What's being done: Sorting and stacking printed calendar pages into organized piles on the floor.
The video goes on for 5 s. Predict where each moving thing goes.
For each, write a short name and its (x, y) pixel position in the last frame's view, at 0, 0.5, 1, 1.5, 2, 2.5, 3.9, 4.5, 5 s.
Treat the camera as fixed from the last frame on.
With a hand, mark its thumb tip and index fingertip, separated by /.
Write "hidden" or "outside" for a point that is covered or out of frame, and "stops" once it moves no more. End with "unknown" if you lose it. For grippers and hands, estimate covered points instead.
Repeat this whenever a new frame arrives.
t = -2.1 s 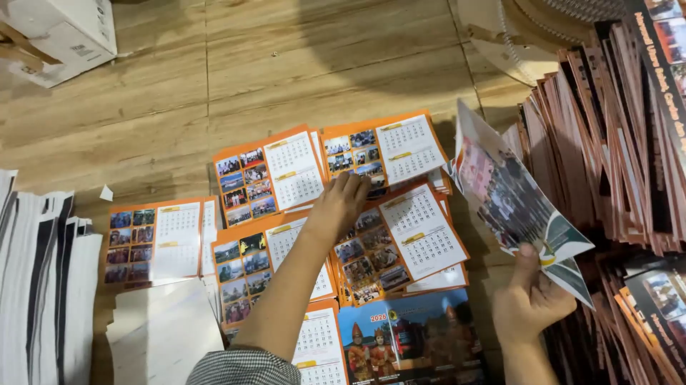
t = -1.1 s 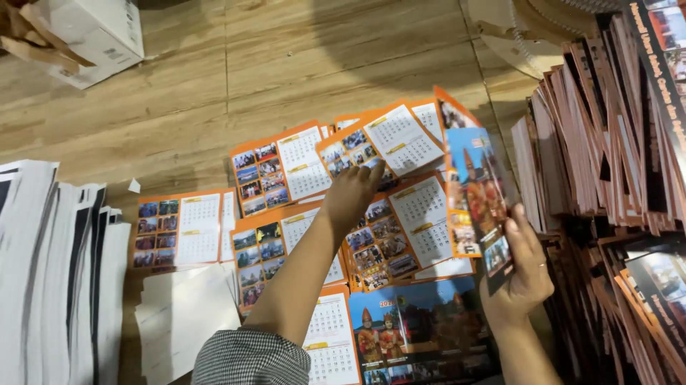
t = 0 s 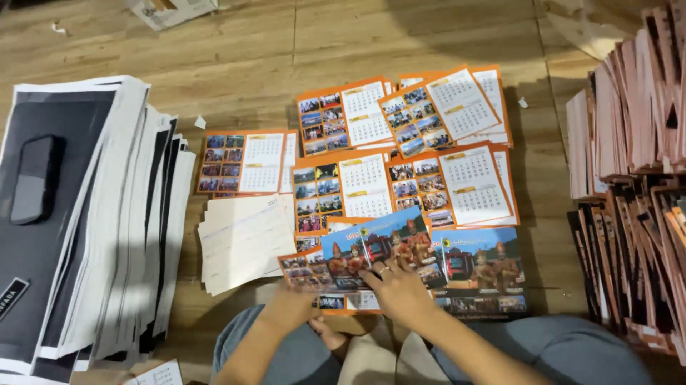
bundle of calendar pages with blue cover: (370, 255) (377, 235) (359, 261) (421, 208) (580, 144) (520, 153) (606, 113) (594, 112) (403, 204)
orange calendar page with photo grid: (439, 112) (439, 112) (439, 112) (439, 112) (439, 112) (439, 112) (453, 107) hidden hidden
left hand: (314, 314)/(323, 293) (310, 306)/(319, 301) (286, 262)/(283, 261) (280, 239)/(277, 228) (426, 207)/(415, 181) (322, 241)/(313, 211) (438, 155)/(438, 133) (339, 145)/(344, 128) (382, 221)/(381, 211)
right hand: (382, 280)/(363, 270) (379, 262)/(375, 256) (373, 292)/(360, 278) (434, 243)/(446, 250) (558, 186)/(572, 209) (483, 199)/(510, 182) (567, 167)/(579, 175) (564, 159)/(580, 164) (431, 233)/(428, 199)

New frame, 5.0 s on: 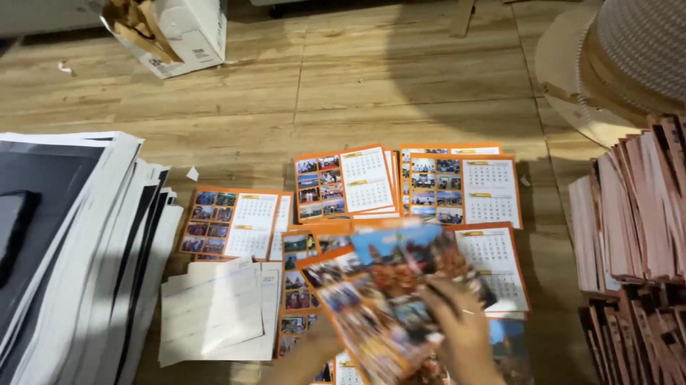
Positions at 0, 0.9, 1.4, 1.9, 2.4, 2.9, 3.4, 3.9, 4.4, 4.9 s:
bundle of calendar pages with blue cover: (397, 294) (413, 288) (410, 289) (414, 289) (384, 301) (365, 330) (367, 329) (356, 311) (335, 365) outside
orange calendar page with purple photos: (230, 224) (230, 224) (235, 223) (254, 225) (336, 341) hidden hidden hidden hidden hidden
cream year-planner sheet: (212, 305) (212, 305) (212, 305) (212, 305) (212, 305) (212, 305) (218, 318) (295, 358) hidden hidden
left hand: (372, 312)/(373, 297) (269, 293)/(247, 277) (262, 261)/(267, 257) (283, 256)/(282, 252) (334, 363)/(352, 331) (302, 360)/(302, 367) (257, 350)/(237, 329) outside/(336, 359) (227, 346)/(250, 352) outside/(273, 372)
right hand: (427, 332)/(424, 293) (421, 326)/(407, 299) (424, 327)/(407, 305) (424, 320)/(417, 302) (411, 332)/(390, 315) (369, 366)/(363, 345) (385, 363)/(365, 346) (393, 355)/(380, 335) outside/(326, 381) (379, 375)/(414, 319)

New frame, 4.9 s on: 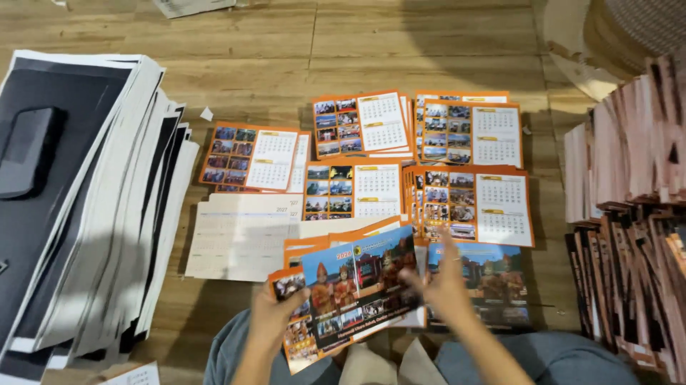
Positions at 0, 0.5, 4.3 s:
bundle of calendar pages with blue cover: (348, 289) (388, 261) outside
left hand: (311, 291)/(301, 278) (340, 278)/(330, 275) unknown
right hand: (399, 275)/(430, 232) (442, 274)/(451, 261) (455, 331)/(459, 284)

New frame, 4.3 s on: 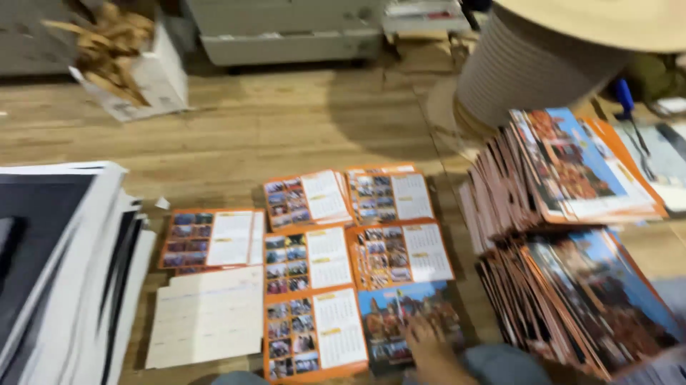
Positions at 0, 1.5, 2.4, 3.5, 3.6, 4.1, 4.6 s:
second bundle of calendar pages with blue cover: (413, 321) (400, 271) (393, 269) (359, 313) (361, 315) (329, 293) (313, 329)
right hand: (407, 367)/(401, 322) (398, 289)/(392, 272) (395, 297)/(394, 282) (373, 344)/(369, 330) (364, 353)/(368, 334) (352, 325)/(341, 306) (321, 377)/(319, 345)

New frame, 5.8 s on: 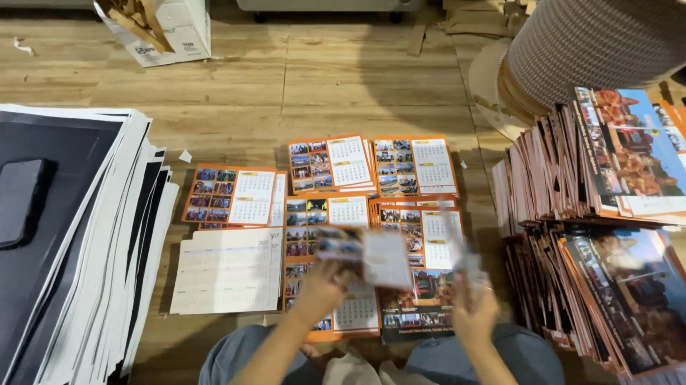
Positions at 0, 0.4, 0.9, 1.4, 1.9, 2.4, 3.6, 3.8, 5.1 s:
second bundle of calendar pages with blue cover: (463, 267) (373, 273) (374, 278) (373, 276) (373, 272) (351, 284) (354, 296) (350, 297) (348, 313)
orange calendar page with photo grid: (330, 164) (330, 164) (331, 163) (328, 161) (284, 151) hidden hidden hidden hidden
orange calendar page with purple photos: (229, 196) (229, 196) (229, 196) (229, 196) (229, 196) (229, 196) (243, 198) (248, 199) hidden
left hand: (341, 285)/(349, 277) (355, 302)/(360, 301) (324, 194)/(320, 174) (320, 192)/(313, 180) (280, 187)/(273, 180) (320, 316)/(323, 315) (269, 216)/(260, 216) (263, 219)/(256, 224) (256, 305)/(240, 288)
right hand: (456, 282)/(456, 276) (378, 307)/(376, 285) (378, 303)/(379, 289) (372, 299)/(376, 284) (375, 304)/(375, 281) (378, 311)/(350, 286) (366, 333)/(353, 302) (372, 323)/(358, 300) (350, 354)/(351, 326)

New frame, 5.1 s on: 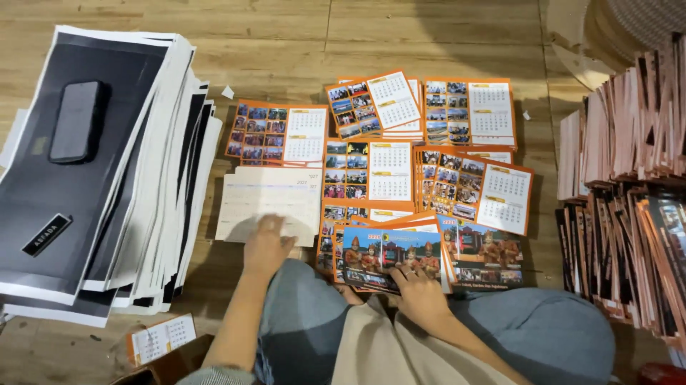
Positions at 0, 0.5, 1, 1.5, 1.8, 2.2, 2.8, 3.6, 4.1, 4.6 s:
second bundle of calendar pages with blue cover: (388, 257) (389, 256) (442, 215) (456, 230) (507, 216) (401, 228) (361, 266) (405, 255) (403, 257) outside
cream year-planner sheet: (268, 209) (265, 207) (355, 235) (271, 208) (291, 200) (345, 247) hidden hidden hidden hidden
left hand: (299, 239)/(284, 222) (296, 239)/(270, 212) (368, 263)/(371, 260) (283, 235)/(288, 229) (309, 224)/(312, 220) (329, 247)/(325, 243) (335, 250)/(324, 254) (362, 254)/(352, 227) unknown
right hand: (388, 296)/(390, 270) (391, 294)/(392, 269) (446, 252)/(454, 259) (459, 264)/(465, 256) (487, 249)/(486, 256) (410, 259)/(415, 256) (372, 319)/(362, 287) (456, 266)/(464, 244) (446, 265)/(449, 247) outside

